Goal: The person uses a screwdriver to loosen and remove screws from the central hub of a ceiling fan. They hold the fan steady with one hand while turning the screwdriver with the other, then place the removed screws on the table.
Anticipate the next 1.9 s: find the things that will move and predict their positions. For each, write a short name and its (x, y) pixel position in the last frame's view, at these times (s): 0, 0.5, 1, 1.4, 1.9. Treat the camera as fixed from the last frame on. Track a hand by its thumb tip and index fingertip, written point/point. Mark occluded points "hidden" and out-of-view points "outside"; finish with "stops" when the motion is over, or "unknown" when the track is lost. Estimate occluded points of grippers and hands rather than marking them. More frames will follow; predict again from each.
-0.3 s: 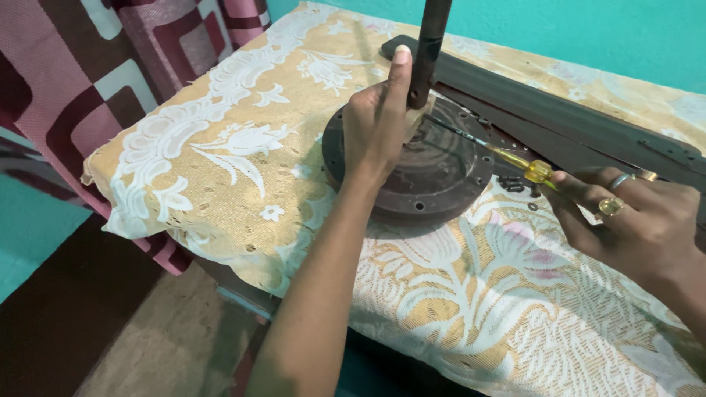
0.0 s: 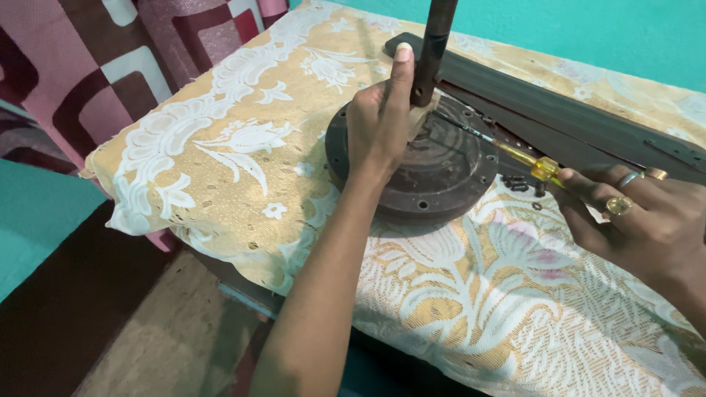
left hand: (405, 58)/(425, 108) (398, 56)/(428, 100) (411, 60)/(406, 130) (422, 70)/(422, 117) (428, 70)/(430, 106)
right hand: (568, 200)/(574, 182) (564, 199)/(573, 189) (570, 196)/(574, 190) (557, 192)/(572, 186) (565, 200)/(569, 187)

